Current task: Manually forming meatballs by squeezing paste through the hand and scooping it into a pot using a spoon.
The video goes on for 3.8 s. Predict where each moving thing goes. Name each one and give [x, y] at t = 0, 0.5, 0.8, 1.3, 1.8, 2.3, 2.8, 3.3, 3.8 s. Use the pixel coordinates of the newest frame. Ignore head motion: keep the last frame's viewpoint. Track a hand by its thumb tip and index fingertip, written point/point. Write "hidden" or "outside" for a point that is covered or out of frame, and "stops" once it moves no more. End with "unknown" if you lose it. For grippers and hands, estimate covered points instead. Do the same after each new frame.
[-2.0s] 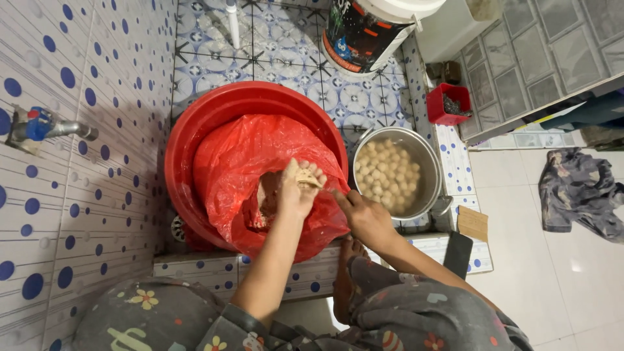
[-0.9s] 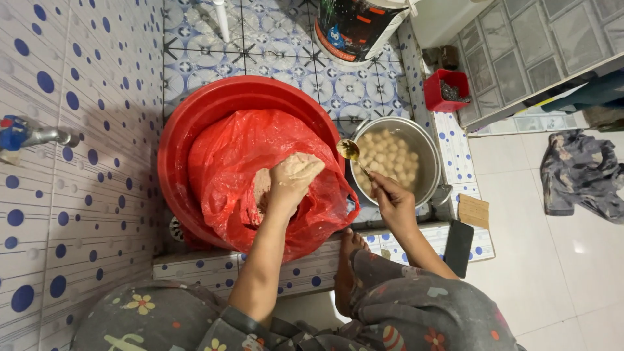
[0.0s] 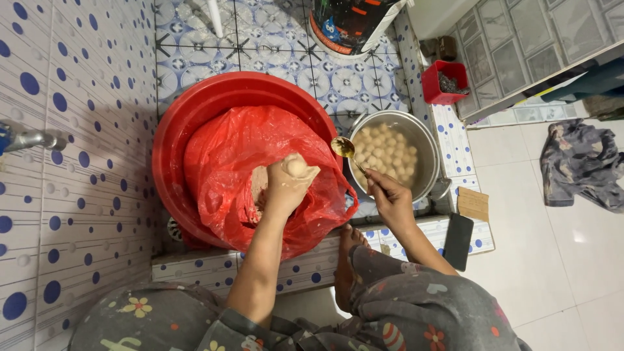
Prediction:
gold spoon: [352, 159] [353, 160] [351, 161] [334, 163] [323, 168] [331, 193] [421, 148] [399, 150] [394, 146]
beige meatball: [295, 168] [295, 171] [295, 173] [299, 171] [296, 174] [318, 185] hidden hidden hidden
left hand: [320, 171]/[308, 172] [323, 167]/[315, 162] [320, 172]/[305, 179] [330, 175]/[316, 165] [321, 177]/[312, 180] [294, 190]/[292, 188] [287, 195]/[282, 196] [286, 195]/[280, 196] [273, 198]/[268, 191]
right hand: [371, 182]/[365, 171] [371, 183]/[365, 172] [371, 184]/[364, 173] [367, 185]/[353, 173] [357, 191]/[340, 176] [357, 205]/[348, 199] [425, 162]/[423, 155] [409, 167]/[406, 162] [401, 166]/[398, 159]

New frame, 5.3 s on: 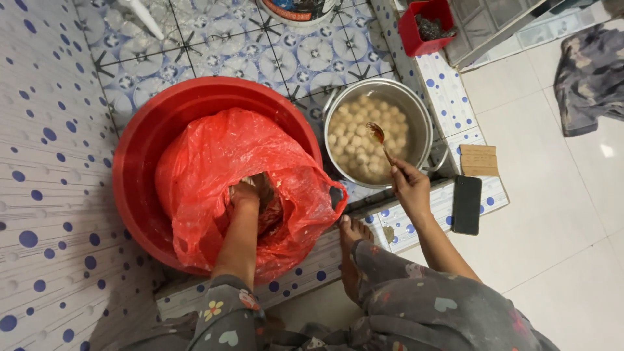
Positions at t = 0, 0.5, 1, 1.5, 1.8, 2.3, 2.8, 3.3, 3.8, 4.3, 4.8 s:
gold spoon: [382, 144] [396, 146] [460, 170] [464, 214] [485, 245] [584, 224] [449, 179] [389, 148] [347, 142] [340, 147] [327, 146]
lump of beige meat paste: hidden [256, 197] [224, 222] [193, 219] [227, 232] [226, 276] [242, 223] [248, 176] [252, 169] [254, 168] [257, 177]
left hand: [248, 190]/[247, 192] [265, 211]/[260, 202] [237, 204]/[206, 195] [214, 213]/[173, 189] [215, 215]/[202, 210] [222, 262]/[199, 245] [271, 206]/[235, 193] [269, 157]/[253, 153] [266, 148]/[261, 149] [273, 157]/[265, 159] [275, 157]/[265, 161]
right hand: [395, 169]/[391, 160] [407, 171]/[404, 161] [469, 206]/[464, 188] [483, 255]/[472, 232] [508, 278]/[494, 255] [575, 260]/[569, 237] [462, 211]/[456, 193] [406, 175]/[399, 162] [364, 169]/[357, 157] [358, 174]/[350, 163] [349, 172]/[341, 161]

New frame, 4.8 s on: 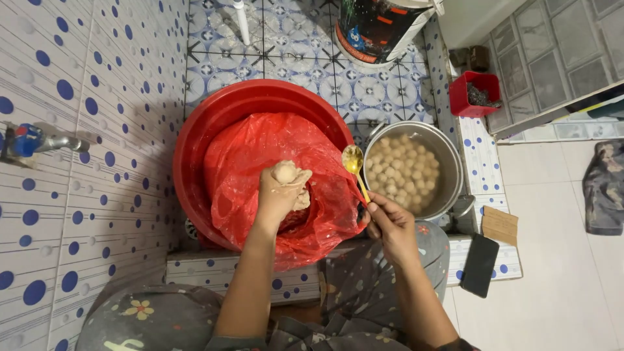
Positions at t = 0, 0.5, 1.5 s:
gold spoon: [359, 175] [334, 170] [343, 197]
beige meatball: [285, 173] [288, 169] [329, 183]
left hand: [312, 171]/[302, 172] [319, 175]/[305, 161] [298, 187]/[296, 190]
right hand: [372, 204]/[368, 192] [362, 199]/[353, 184] [365, 214]/[355, 207]

